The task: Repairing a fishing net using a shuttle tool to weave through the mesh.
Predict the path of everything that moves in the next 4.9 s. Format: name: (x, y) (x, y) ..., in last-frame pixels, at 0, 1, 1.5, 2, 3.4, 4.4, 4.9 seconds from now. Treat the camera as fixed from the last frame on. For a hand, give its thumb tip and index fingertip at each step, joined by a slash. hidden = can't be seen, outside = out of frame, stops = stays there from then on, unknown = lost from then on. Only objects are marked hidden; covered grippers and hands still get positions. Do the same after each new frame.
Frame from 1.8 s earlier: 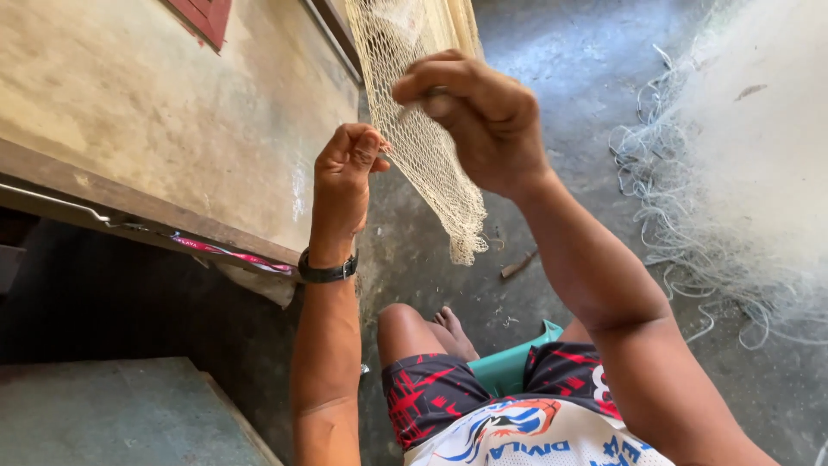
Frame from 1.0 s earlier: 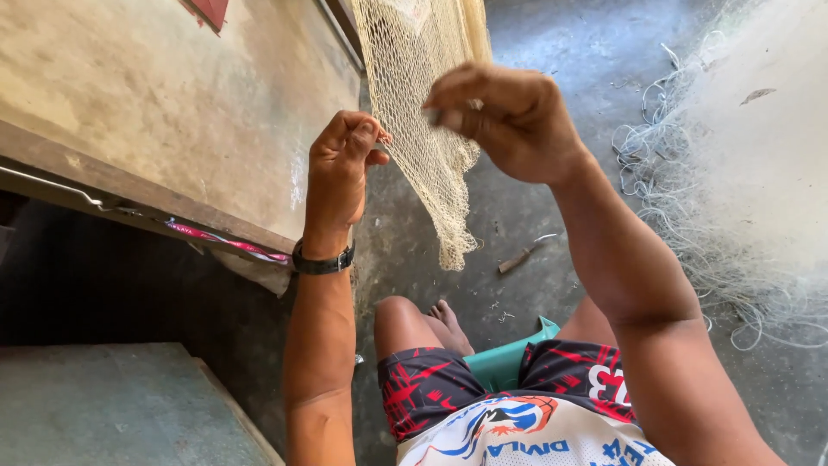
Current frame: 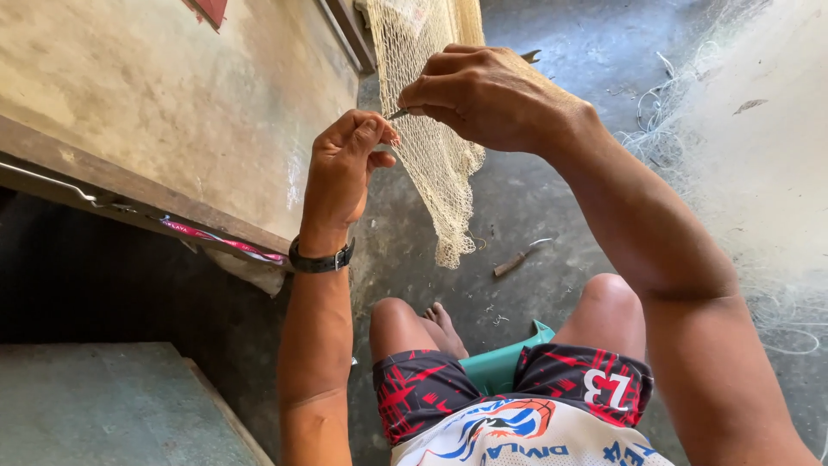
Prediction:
beige mesh fishing net: (427, 129) (429, 124) (431, 128) (427, 110) (430, 122) (430, 126) (421, 55)
slim pointed netting shuttle: (463, 87) (483, 79) (482, 80) (484, 124) (483, 71) (451, 89) (434, 116)
left hand: (375, 121)/(387, 130) (383, 120)/(397, 126) (385, 121)/(401, 127) (388, 119)/(403, 125) (396, 117)/(411, 126) (388, 118)/(402, 125) (393, 129)/(407, 129)
right hand: (412, 113)/(400, 104) (426, 102)/(418, 101) (426, 105)/(418, 104) (453, 155)/(431, 157) (435, 97)/(421, 102) (418, 109)/(408, 96) (387, 140)/(379, 128)

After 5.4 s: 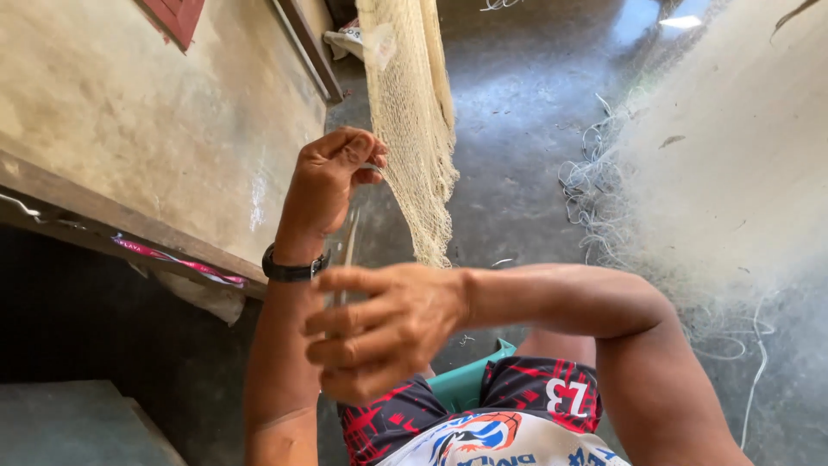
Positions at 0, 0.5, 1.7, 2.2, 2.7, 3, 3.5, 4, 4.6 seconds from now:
beige mesh fishing net: (411, 116) (423, 112) (426, 151) (425, 161) (431, 144) (445, 123) (449, 120) (442, 107) (438, 111)
slim pointed netting shuttle: (343, 278) (493, 194) (400, 92) (460, 136) (480, 170) (491, 193) (498, 178) (437, 175) (404, 242)
left hand: (367, 141)/(382, 151) (365, 130)/(375, 144) (377, 130)/(387, 143) (378, 126)/(389, 142) (394, 123)/(402, 148) (403, 123)/(411, 147) (390, 116)/(404, 135) (311, 103)/(324, 104) (358, 116)/(367, 124)
right hand: (340, 385)/(329, 369) (465, 191)/(467, 165) (377, 113)/(376, 114) (408, 132)/(363, 98) (440, 208)/(407, 109) (461, 195)/(459, 149) (458, 175)/(445, 166) (409, 170)/(397, 162) (386, 231)/(371, 212)

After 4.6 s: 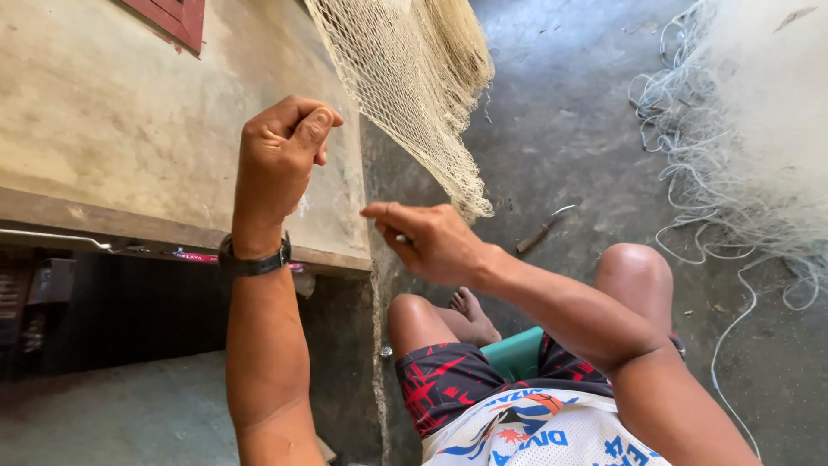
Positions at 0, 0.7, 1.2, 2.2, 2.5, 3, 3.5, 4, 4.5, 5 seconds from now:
beige mesh fishing net: (414, 84) (418, 94) (425, 92) (407, 111) (384, 134) (346, 156) (334, 175) (336, 171) (347, 152) (362, 133)
slim pointed netting shuttle: (406, 238) (437, 344) (441, 381) (434, 409) (419, 436) (420, 458) (411, 458) (426, 427) (363, 228) (431, 214)
left hand: (322, 114)/(334, 120) (336, 113)/(334, 119) (335, 98)/(341, 107) (345, 153)/(346, 132) (330, 172)/(323, 172) (247, 204)/(237, 199) (243, 231)/(230, 229) (260, 247)/(239, 241) (273, 242)/(255, 226) (299, 194)/(275, 183)
right hand: (386, 229)/(364, 213) (410, 355)/(371, 336) (387, 413)/(364, 396) (377, 465)/(363, 456) outside outside outside outside (336, 237)/(329, 226) (395, 215)/(398, 213)

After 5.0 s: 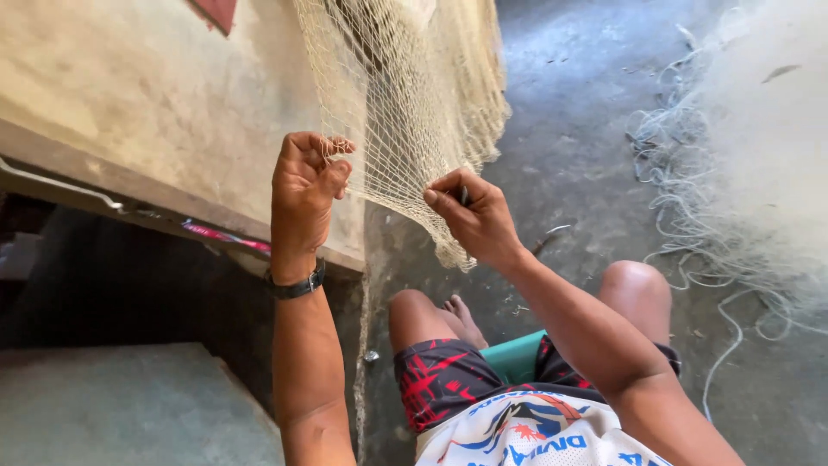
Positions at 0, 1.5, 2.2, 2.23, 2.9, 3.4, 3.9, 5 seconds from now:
beige mesh fishing net: (411, 110) (423, 106) (430, 120) (431, 120) (435, 116) (424, 118) (414, 124) (425, 126)
slim pointed netting shuttle: (463, 197) (478, 182) (509, 325) (505, 346) (498, 259) (493, 192) (402, 186) (466, 49)
left hand: (346, 160)/(324, 147) (392, 186)/(387, 187) (386, 183)/(386, 182) (386, 183)/(386, 182) (366, 177)/(392, 180) (326, 173)/(363, 185) (325, 186)/(360, 189) (348, 167)/(377, 177)
right hand: (429, 194)/(431, 193) (447, 183)/(449, 183) (479, 325)/(467, 311) (471, 344)/(461, 331) outside (470, 196)/(465, 167) (385, 187)/(383, 174) outside

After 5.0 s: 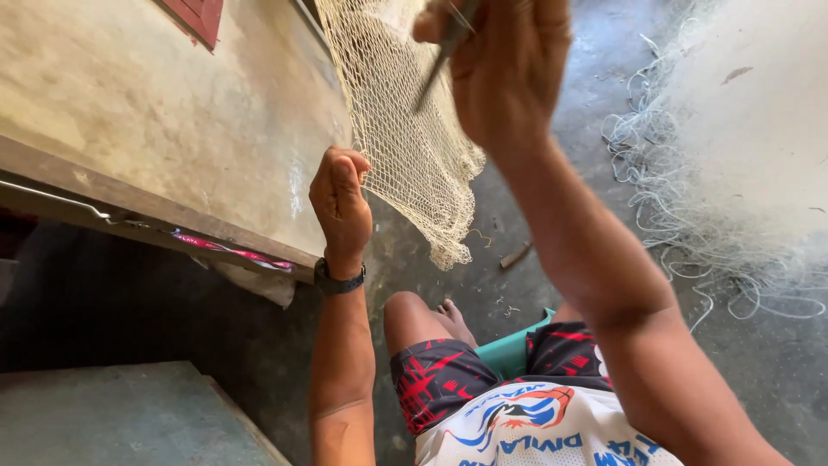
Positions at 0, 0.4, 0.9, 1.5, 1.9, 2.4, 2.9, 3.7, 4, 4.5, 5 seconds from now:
beige mesh fishing net: (411, 123) (396, 119) (363, 131) (358, 132) (357, 135) (372, 113) (368, 110) (373, 97) (370, 96) (356, 112) (369, 142)
slim pointed netting shuttle: (446, 45) (457, 192) (458, 103) (472, 82) (477, 136) (313, 391) (312, 382) (348, 146) (307, 158) (310, 158) (236, 89)
left hand: (339, 163)/(367, 174) (314, 168)/(337, 183) (313, 195)/(307, 199) (309, 206)/(305, 210) (307, 200)/(297, 207) (313, 187)/(306, 185) (271, 184)/(278, 184) (288, 168)/(294, 169) (296, 172)/(301, 170) (308, 169)/(307, 165) (322, 164)/(323, 159)
right hand: outside (436, 206)/(437, 204) (425, 94)/(417, 104) (441, 32)/(434, 43) (439, 147)/(422, 149) (290, 441)/(245, 379) (348, 373)/(271, 362) (346, 148)/(338, 142) (320, 162)/(308, 155) (355, 81)/(348, 77) (234, 73)/(233, 90)

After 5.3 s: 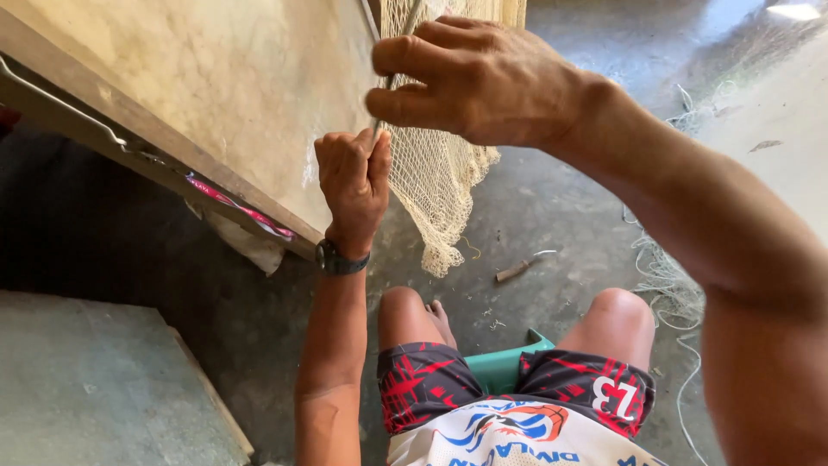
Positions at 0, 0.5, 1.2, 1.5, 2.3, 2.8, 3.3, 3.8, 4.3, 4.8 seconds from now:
beige mesh fishing net: (437, 149) (436, 104) (448, 108) (452, 103) (463, 112) (491, 61) (482, 87) (488, 146) (470, 125) (464, 99)
slim pointed netting shuttle: (397, 58) (425, 141) (581, 203) (536, 284) (475, 381) hidden hidden hidden (413, 390) (468, 352)
left hand: (387, 142)/(382, 134) (384, 142)/(381, 136) (376, 134)/(380, 138) (376, 135)/(380, 140) (399, 163)/(405, 146) (425, 183)/(418, 175) (448, 180)/(440, 178) (454, 186)/(452, 169) (402, 161)/(420, 154) (387, 130)/(403, 139)
right hand: (388, 85)/(381, 96) (433, 196)/(411, 183) (571, 191)/(557, 170) (516, 288)/(503, 283) (458, 378)/(456, 375) (443, 319)/(446, 313) (431, 389)/(444, 387) (409, 422)/(411, 408) (416, 403)/(390, 373) (469, 367)/(424, 346)

